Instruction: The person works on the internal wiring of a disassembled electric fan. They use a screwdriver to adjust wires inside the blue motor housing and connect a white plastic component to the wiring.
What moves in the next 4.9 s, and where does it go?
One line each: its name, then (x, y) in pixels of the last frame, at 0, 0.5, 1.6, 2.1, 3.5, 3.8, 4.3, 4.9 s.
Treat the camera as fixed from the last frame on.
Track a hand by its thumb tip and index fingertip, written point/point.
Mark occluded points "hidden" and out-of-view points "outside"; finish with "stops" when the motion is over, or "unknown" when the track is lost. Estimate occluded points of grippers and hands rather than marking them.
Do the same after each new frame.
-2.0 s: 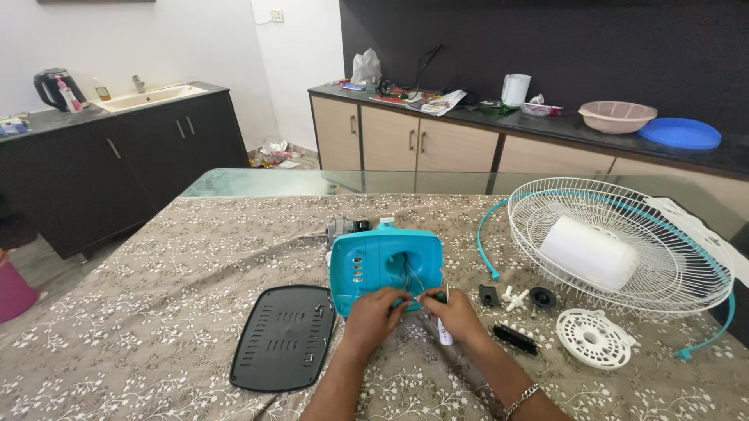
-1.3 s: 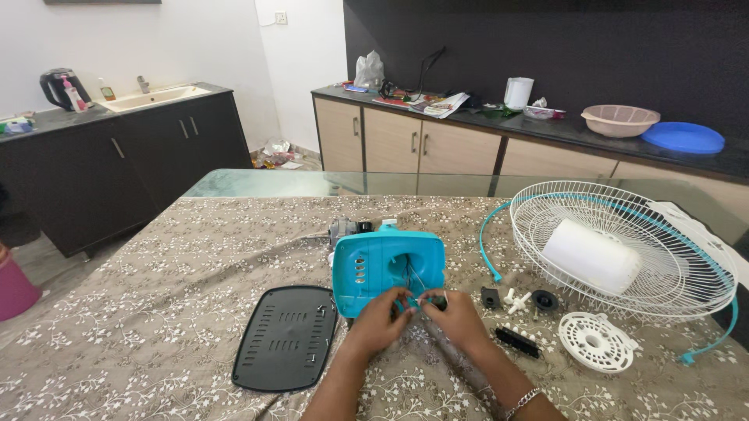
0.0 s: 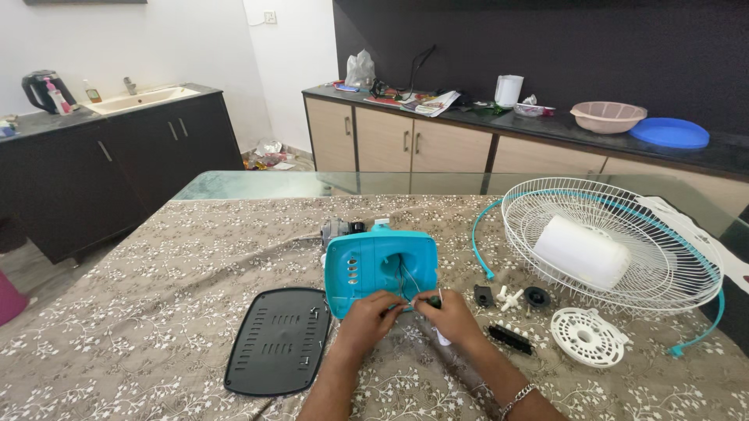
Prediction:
green-handled screwdriver: (432, 301) (431, 303) (431, 300) (427, 303) (421, 312) (429, 302) (430, 295) (422, 305)
left hand: (403, 309)/(405, 301) (404, 306)/(402, 300) (403, 308)/(403, 300) (404, 308)/(400, 300) (401, 304)/(400, 308) (405, 310)/(407, 294) (401, 312)/(400, 308) (397, 304)/(402, 281)

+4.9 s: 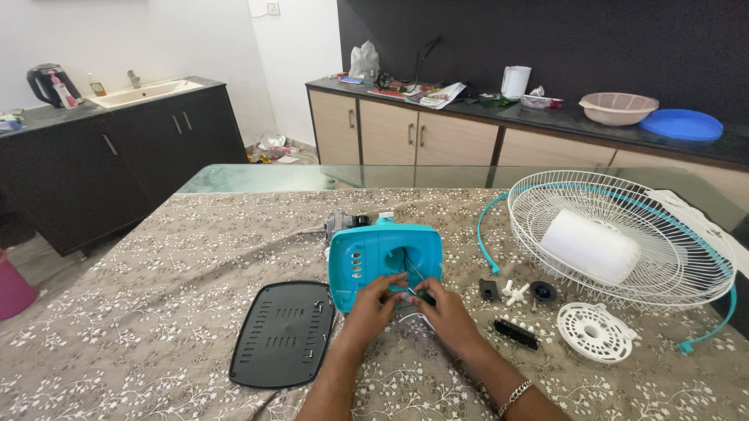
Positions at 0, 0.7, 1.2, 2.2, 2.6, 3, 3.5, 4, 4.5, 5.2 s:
green-handled screwdriver: (426, 298) (427, 297) (429, 294) (428, 296) (428, 296) (441, 286) (433, 292) (432, 294) stops
left hand: (401, 297)/(406, 275) (399, 292)/(402, 290) (396, 294)/(398, 282) (407, 299)/(403, 291) (406, 299)/(403, 291) (403, 295)/(404, 283) (403, 295)/(405, 291) (406, 300)/(405, 296) (408, 310)/(405, 295) (410, 308)/(407, 302)
right hand: (412, 300)/(417, 292) (412, 301)/(413, 295) (414, 298)/(416, 294) (414, 300)/(414, 297) (414, 301)/(415, 297) (428, 288)/(426, 289) (419, 295)/(416, 296) (416, 298)/(414, 297) (413, 303)/(412, 306) (416, 302)/(415, 300)

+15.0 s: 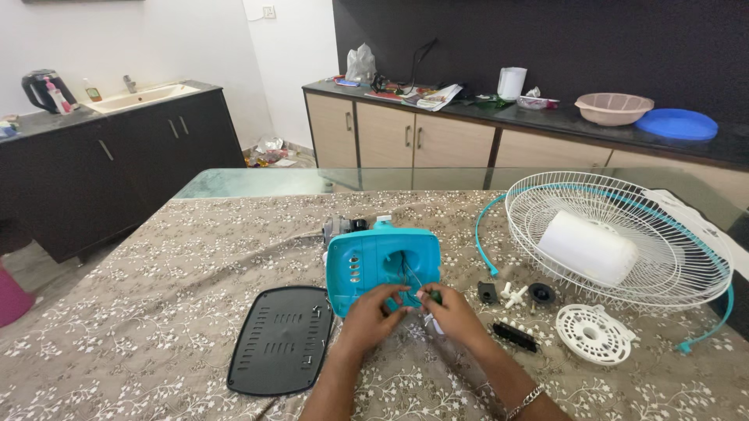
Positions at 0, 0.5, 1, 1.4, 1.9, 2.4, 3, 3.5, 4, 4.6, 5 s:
green-handled screwdriver: (433, 296) (430, 300) (433, 298) (434, 299) (434, 300) (422, 306) (434, 291) (456, 277) hidden hidden hidden
white cylindrical capacitor: (437, 325) (432, 332) (439, 330) (435, 336) (435, 336) (430, 332) (423, 326) (405, 310) (401, 297) stops
left hand: (408, 312)/(405, 291) (401, 304)/(402, 298) (405, 309)/(403, 295) (403, 307)/(404, 302) (405, 310)/(405, 297) (403, 303)/(401, 300) (421, 331)/(419, 311) (404, 306)/(405, 295) (399, 297)/(394, 283) (397, 297)/(387, 277) (406, 301)/(393, 282)
right hand: (421, 296)/(419, 299) (413, 301)/(412, 307) (417, 299)/(417, 300) (415, 302)/(412, 309) (415, 302)/(414, 308) (418, 313)/(413, 298) (419, 288)/(422, 291) (449, 285)/(463, 250) (434, 275)/(437, 269) (426, 298)/(432, 289) (419, 297)/(427, 286)

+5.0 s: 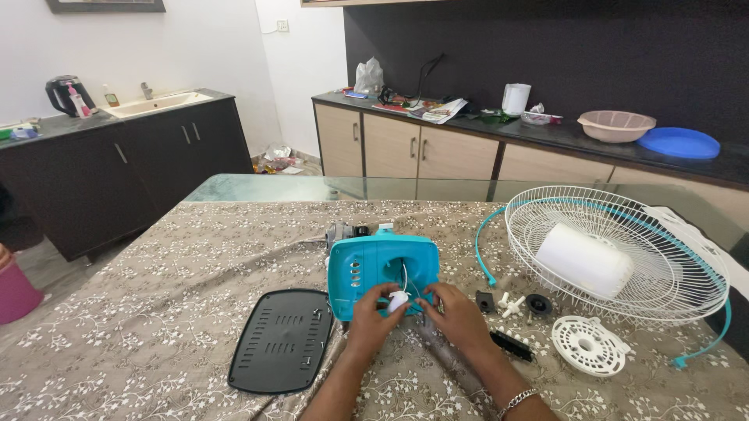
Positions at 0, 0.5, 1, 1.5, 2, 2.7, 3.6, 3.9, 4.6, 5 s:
white cylindrical capacitor: (398, 302) (411, 319) (405, 320) (413, 332) (411, 329) (417, 332) (416, 325) (420, 329) (433, 336) (433, 337)
left hand: (407, 307)/(395, 287) (415, 323)/(406, 298) (396, 299)/(399, 289) (406, 300)/(408, 296) (401, 297)/(400, 288) (403, 300)/(409, 296) (401, 298)/(400, 298) (401, 298)/(400, 298) (399, 306)/(405, 294) (397, 307)/(402, 299)
right hand: (420, 303)/(429, 293) (418, 301)/(416, 297) (414, 301)/(410, 290) (417, 297)/(410, 295) (416, 296)/(407, 296) (414, 301)/(407, 302) (408, 308)/(405, 304) (411, 301)/(403, 301) (414, 302)/(407, 308) (414, 305)/(408, 313)

